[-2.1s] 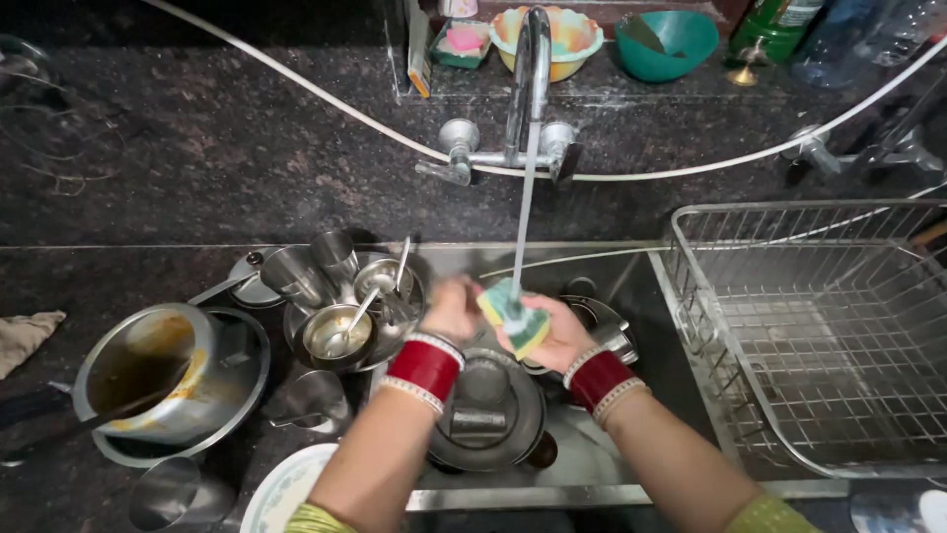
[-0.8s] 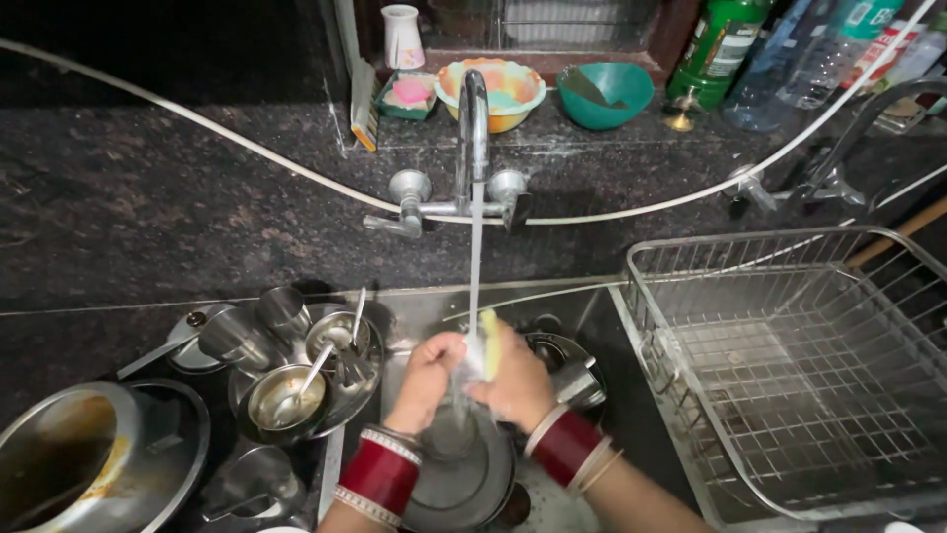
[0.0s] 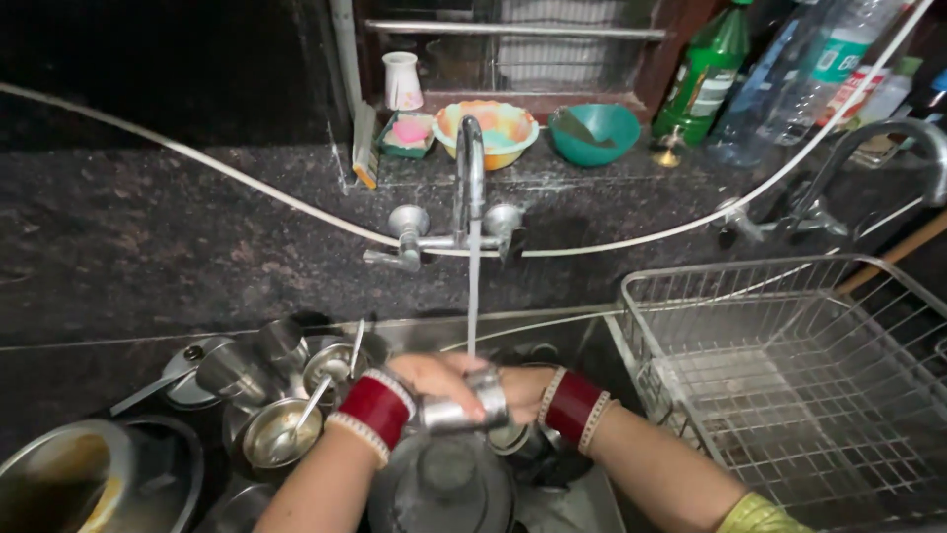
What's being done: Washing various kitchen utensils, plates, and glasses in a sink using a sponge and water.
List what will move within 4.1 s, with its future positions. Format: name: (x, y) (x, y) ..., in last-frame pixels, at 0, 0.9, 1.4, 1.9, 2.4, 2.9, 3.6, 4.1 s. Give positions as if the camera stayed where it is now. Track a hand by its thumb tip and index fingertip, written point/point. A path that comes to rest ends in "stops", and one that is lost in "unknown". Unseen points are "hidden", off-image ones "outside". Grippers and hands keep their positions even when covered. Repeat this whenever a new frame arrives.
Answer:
yellow and green sponge: hidden hidden (473, 357) (428, 432) outside (322, 523) (302, 506) (372, 474)
small steel cup: (463, 404) (476, 377) (457, 402) (360, 479) outside (209, 513) (177, 532) hidden
left hand: (475, 417)/(502, 388) (475, 342)/(491, 357) (462, 405)/(453, 372) (370, 453)/(374, 443) outside outside/(223, 508) (243, 516)/(237, 532) (240, 476)/(236, 471)
right hand: (465, 408)/(441, 393) (463, 393)/(455, 377) (463, 365)/(466, 350) (431, 452)/(434, 428) outside/(265, 532) (340, 517)/(313, 504) (297, 531)/(296, 487) (354, 496)/(365, 470)

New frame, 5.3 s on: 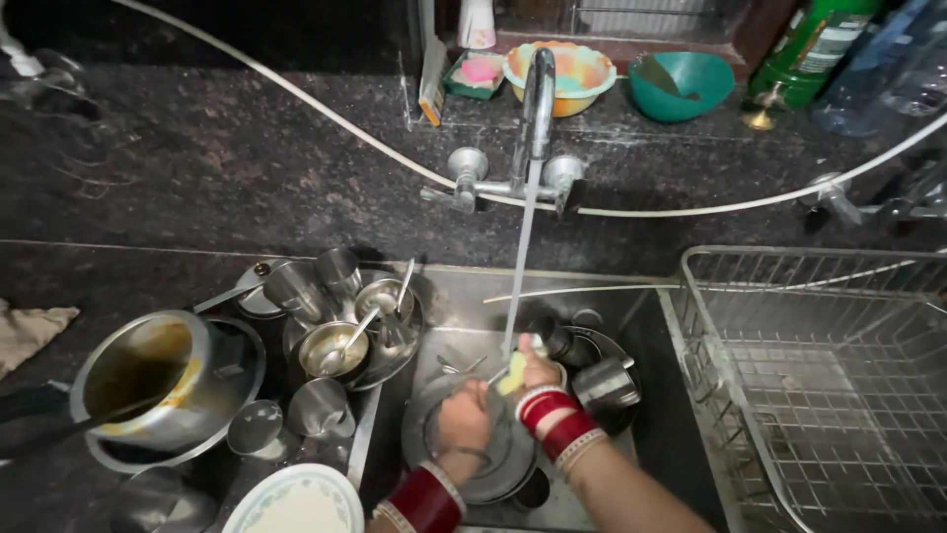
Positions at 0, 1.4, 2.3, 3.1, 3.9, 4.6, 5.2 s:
yellow and green sponge: (512, 373) (454, 454) hidden hidden (566, 349) (463, 362) (370, 373)
wide steel tumbler: (321, 413) (321, 413) (490, 403) (506, 373) (518, 359) (495, 392) (325, 416)
small steel spoon: (493, 379) hidden hidden hidden (259, 441) stops
white plate with patterned rim: (296, 508) (296, 508) (296, 508) (296, 508) (296, 508) (296, 508) outside
left hand: (487, 383)/(483, 391) (251, 414)/(253, 414) (478, 366)/(484, 364) (506, 371)/(511, 357) (538, 384)/(509, 357) (473, 354)/(488, 372) (269, 504)/(262, 494)
right hand: (523, 335)/(519, 344) (438, 455)/(443, 448) (499, 393)/(483, 400) (496, 354)/(481, 356) (558, 365)/(555, 353) (513, 373)/(523, 366) (364, 388)/(375, 384)

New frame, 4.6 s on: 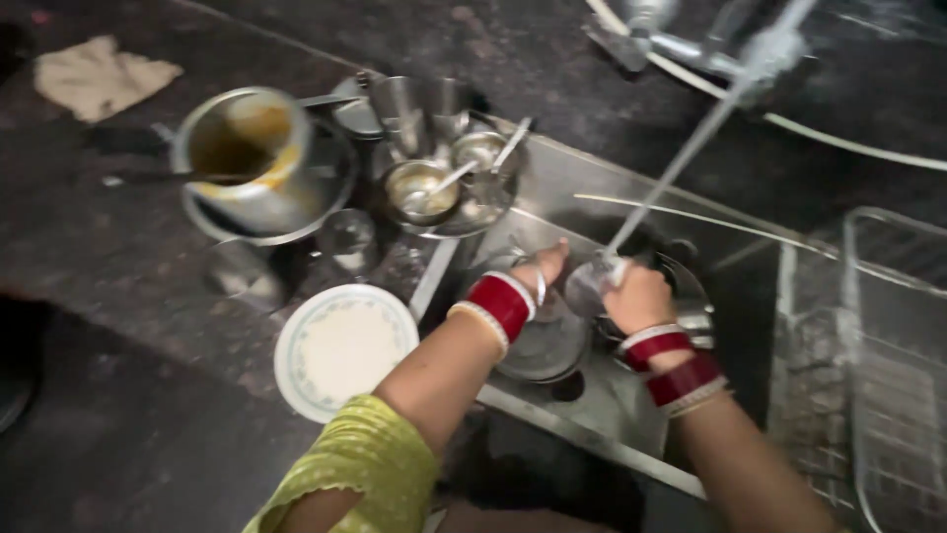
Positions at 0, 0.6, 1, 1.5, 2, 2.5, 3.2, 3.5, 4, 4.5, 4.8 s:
yellow and green sponge: (559, 242) (462, 217) (442, 216) (479, 230) (561, 275) (609, 287) (674, 303) (747, 239) (651, 257) (604, 254) (598, 255)
wide steel tumbler: (592, 286) (418, 242) (404, 237) (414, 240) stops
white plate with patterned rim: (346, 352) (360, 339) (368, 349) (433, 387) (596, 296) (640, 289) (632, 288) (652, 260) (612, 266) stops
left hand: (565, 238)/(570, 262) (340, 299)/(335, 289) (337, 334)/(306, 319) (397, 347)/(406, 343) (539, 247)/(548, 257) (589, 234)/(595, 245) (609, 235)/(607, 248) (613, 235)/(633, 238) (575, 249)/(595, 249) stops
right hand: (605, 273)/(617, 270) (452, 230)/(462, 231) (436, 230)/(449, 231) (484, 236)/(483, 230) (561, 303)/(558, 279) (609, 307)/(604, 282) (676, 316)/(679, 297) (717, 250)/(738, 231) (641, 278)/(644, 254) (604, 275)/(604, 250) (607, 280)/(604, 250)

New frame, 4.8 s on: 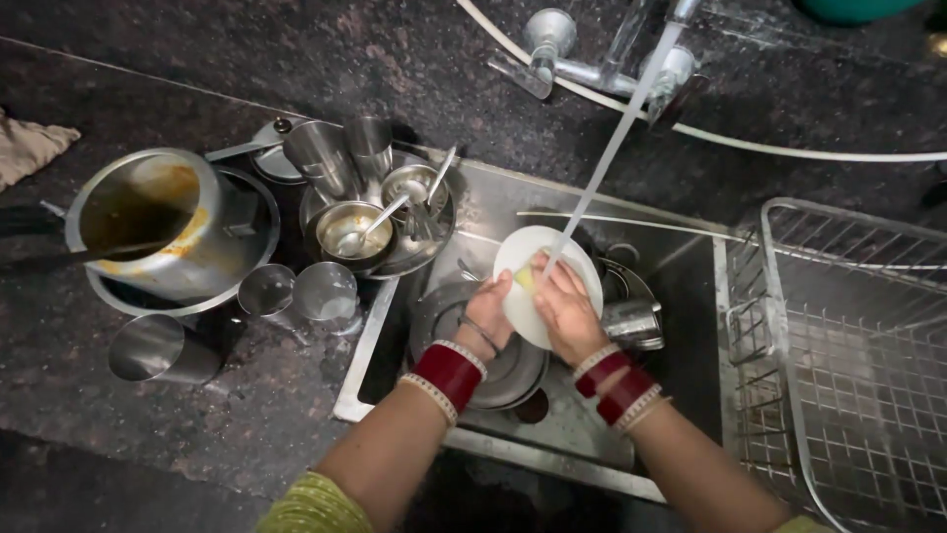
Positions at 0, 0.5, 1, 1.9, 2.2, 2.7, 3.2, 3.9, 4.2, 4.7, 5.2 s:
yellow and green sponge: (525, 278) (539, 257) (584, 294) (546, 339) (538, 337) (549, 344) (571, 309) (583, 292) (587, 286) (563, 310) (538, 334)
white plate with patterned rim: (547, 287) (548, 324) (536, 310) (298, 422) (291, 413) stops
tall steel tumbler: (163, 351) (163, 351) (163, 351) (163, 351) (163, 351) (210, 363) (518, 300) (533, 321) (517, 321) (536, 288) (519, 302)
left hand: (506, 272)/(523, 268) (528, 295)/(542, 295) (526, 298)/(530, 285) (297, 493)/(323, 446) (213, 383)/(183, 334) (210, 417)/(226, 381) (511, 335)/(521, 328) (520, 284)/(527, 285) (521, 309)/(529, 313) (522, 257)/(540, 256) (512, 263)/(518, 272)
right hand: (538, 301)/(530, 272) (547, 277)/(542, 256) (576, 261)/(563, 264) (552, 315)/(533, 320) (550, 314)/(531, 320) (569, 322)/(546, 321) (589, 319)/(585, 294) (539, 303)/(518, 312) (583, 292)/(583, 289) (528, 291)/(521, 272) (541, 328)/(531, 310)

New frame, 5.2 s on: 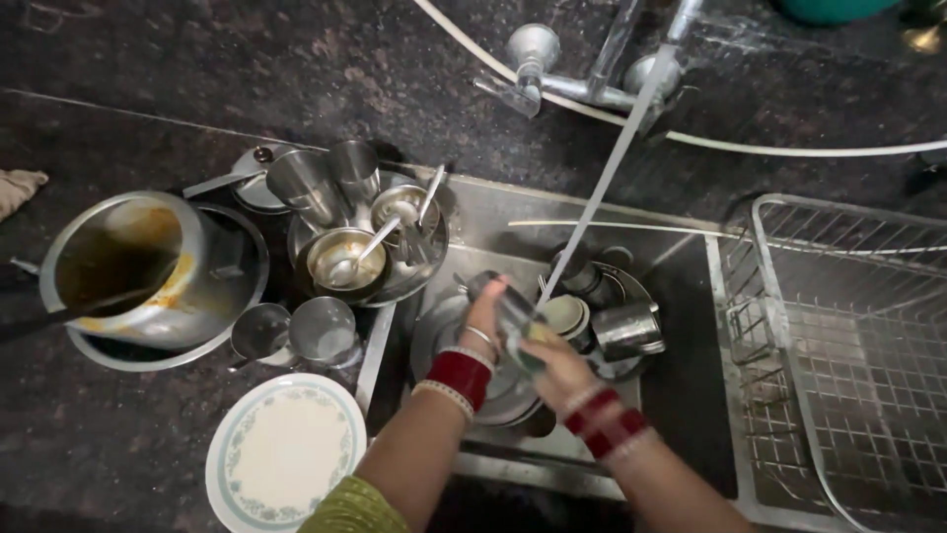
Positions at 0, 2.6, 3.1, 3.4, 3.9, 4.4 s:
yellow and green sponge: (533, 348) hidden (538, 347) (539, 338) (540, 322) hidden
tall steel tumbler: (511, 315) (258, 458) stops
small fluted steel dish: hidden (529, 355) (518, 340) (538, 357) (526, 344) (550, 334)
left hand: (501, 278)/(508, 285) (510, 364)/(501, 337) (486, 321)/(514, 323) (500, 319)/(524, 335) (498, 309)/(522, 311) (509, 305)/(525, 306)

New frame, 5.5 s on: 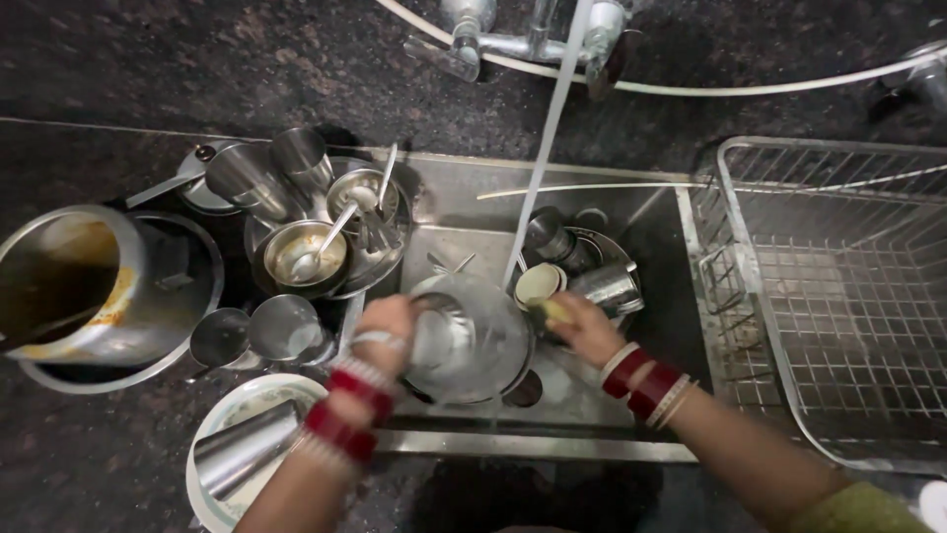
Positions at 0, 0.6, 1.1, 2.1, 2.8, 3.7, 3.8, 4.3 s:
yellow and green sponge: (549, 314) (530, 350) (549, 354) (504, 335) (565, 326) (534, 204) (576, 226) hidden
small fluted steel dish: (440, 338) (300, 463) (298, 445) stops
round steel plate: (465, 339) (465, 339) (464, 338) (528, 291) (533, 306) (545, 284) (538, 282) (553, 301)
left hand: (422, 304)/(410, 314) (274, 468)/(239, 481) (421, 360)/(396, 351) (446, 279)/(454, 289) (467, 239)/(475, 253) (472, 249)/(497, 277) (472, 251)/(491, 286) (506, 264)/(513, 289)
right hand: (552, 327)/(534, 313) (537, 336)/(528, 333) (561, 337)/(544, 337) (515, 359)/(498, 317) (584, 346)/(573, 334) (540, 233)/(542, 198) (571, 246)/(579, 216) (560, 197)/(563, 220)

